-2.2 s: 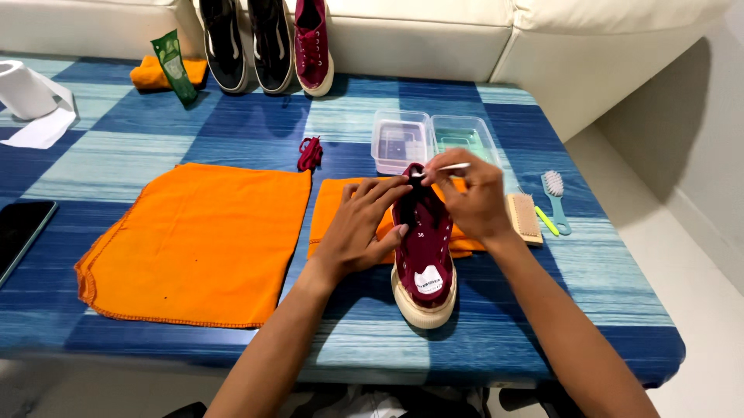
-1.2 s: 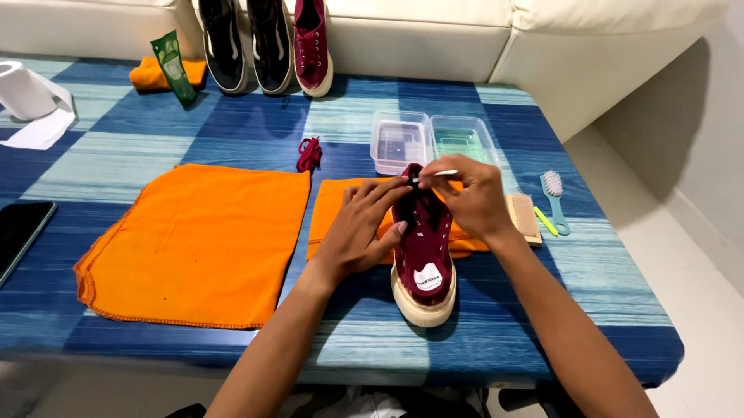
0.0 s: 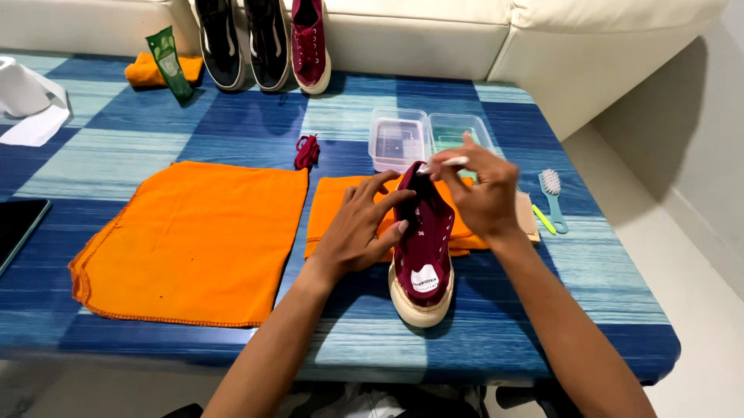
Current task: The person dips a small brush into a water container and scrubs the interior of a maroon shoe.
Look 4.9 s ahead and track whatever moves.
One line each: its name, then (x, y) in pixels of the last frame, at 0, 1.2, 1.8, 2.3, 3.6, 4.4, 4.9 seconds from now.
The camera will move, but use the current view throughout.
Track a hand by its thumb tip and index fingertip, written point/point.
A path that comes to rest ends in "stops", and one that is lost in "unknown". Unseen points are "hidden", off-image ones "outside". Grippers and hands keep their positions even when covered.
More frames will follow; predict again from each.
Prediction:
white toothbrush: (443, 165) (435, 168) (417, 192) (421, 179) stops
left hand: (402, 228)/(414, 196) (432, 240)/(396, 212) (392, 202)/(389, 170) (387, 196)/(387, 174) (391, 202)/(385, 177) (387, 201)/(388, 169) (390, 201)/(390, 171)
right hand: (436, 158)/(430, 164) (423, 165)/(421, 165) (399, 189)/(395, 191) (411, 178)/(402, 181) (421, 173)/(414, 173) (413, 180)/(412, 182) (411, 181)/(413, 178)

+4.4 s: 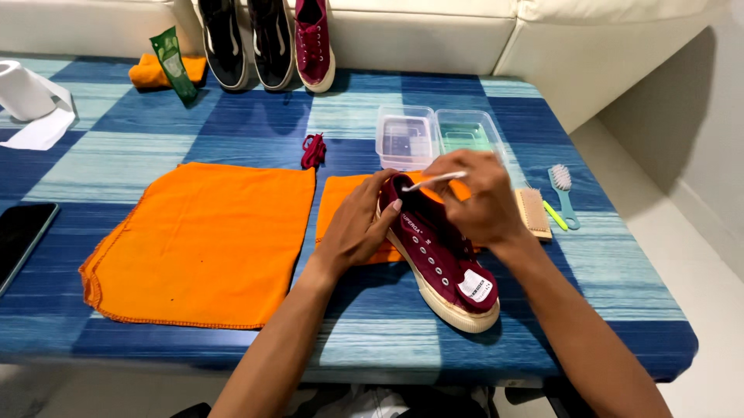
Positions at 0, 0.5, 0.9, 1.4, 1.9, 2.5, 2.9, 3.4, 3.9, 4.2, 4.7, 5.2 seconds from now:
right hand: (425, 179)/(425, 181) (424, 180)/(427, 177) (421, 183)/(421, 183) (431, 170)/(431, 167) (427, 174)/(427, 171) (421, 179)/(418, 175) (431, 174)/(431, 173) (417, 186)/(415, 186) (415, 183)/(415, 184) (415, 183)/(411, 179) (423, 175)/(423, 174) (418, 181)/(415, 184)

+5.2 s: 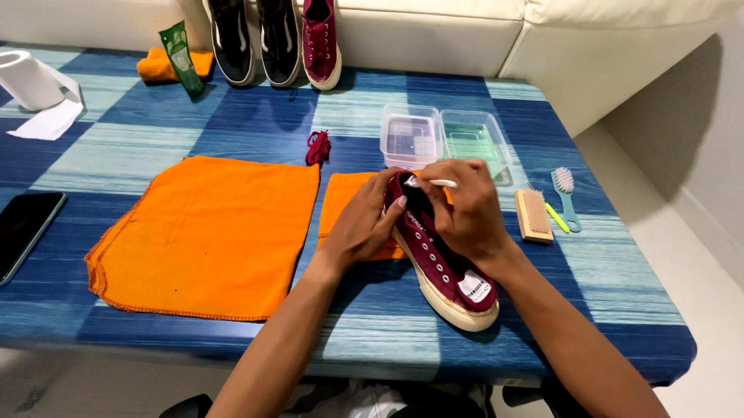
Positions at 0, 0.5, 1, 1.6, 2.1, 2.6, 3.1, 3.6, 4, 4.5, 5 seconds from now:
white toothbrush: (431, 182) (427, 184) (426, 185) (425, 184) (436, 181) (442, 180) (432, 183) (439, 178) (431, 184) (443, 179) (449, 173)
right hand: (422, 181)/(419, 183) (417, 182)/(417, 184) (414, 184)/(413, 182) (417, 182)/(418, 184) (425, 174)/(428, 180) (432, 172)/(436, 179) (420, 181)/(426, 188) (429, 173)/(435, 182) (421, 186)/(423, 185) (430, 176)/(434, 180) (442, 167)/(438, 171)

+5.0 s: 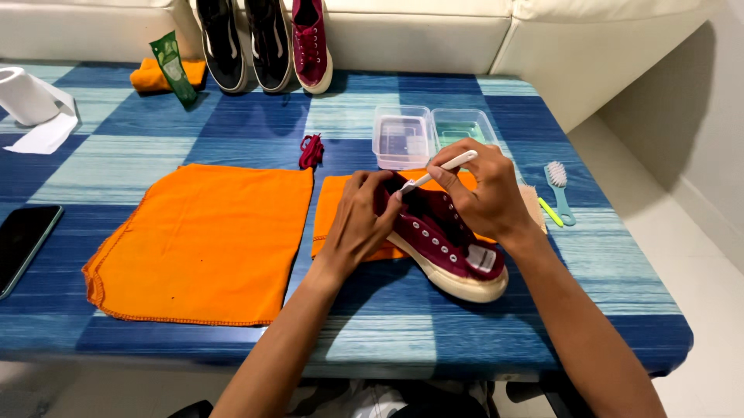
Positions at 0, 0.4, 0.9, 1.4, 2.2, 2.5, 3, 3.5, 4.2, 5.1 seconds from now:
white toothbrush: (438, 172) (431, 179) (416, 193) (428, 182) (425, 186) (428, 183) (424, 187) (431, 180) (430, 184) (430, 177)
left hand: (399, 193)/(392, 176) (404, 202)/(386, 178) (381, 188)/(383, 182) (379, 192)/(378, 192) stops
right hand: (432, 165)/(428, 170) (424, 174)/(418, 178) (412, 190)/(396, 200) (423, 177)/(410, 187) (415, 184)/(413, 184) (415, 184)/(419, 185) (413, 183)/(413, 189) (416, 179)/(420, 181) (418, 179)/(418, 185) (420, 171)/(421, 176)

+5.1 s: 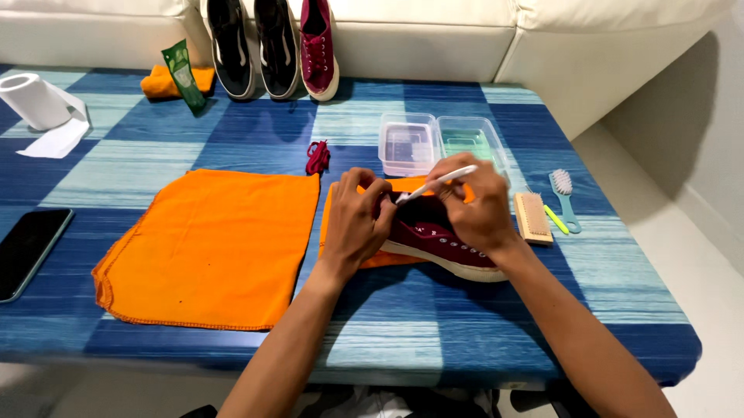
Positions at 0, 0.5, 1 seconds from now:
white toothbrush: (436, 183) (426, 192) (492, 138)
right hand: (426, 178)/(427, 183) (410, 191)/(408, 196) (488, 133)/(482, 138)

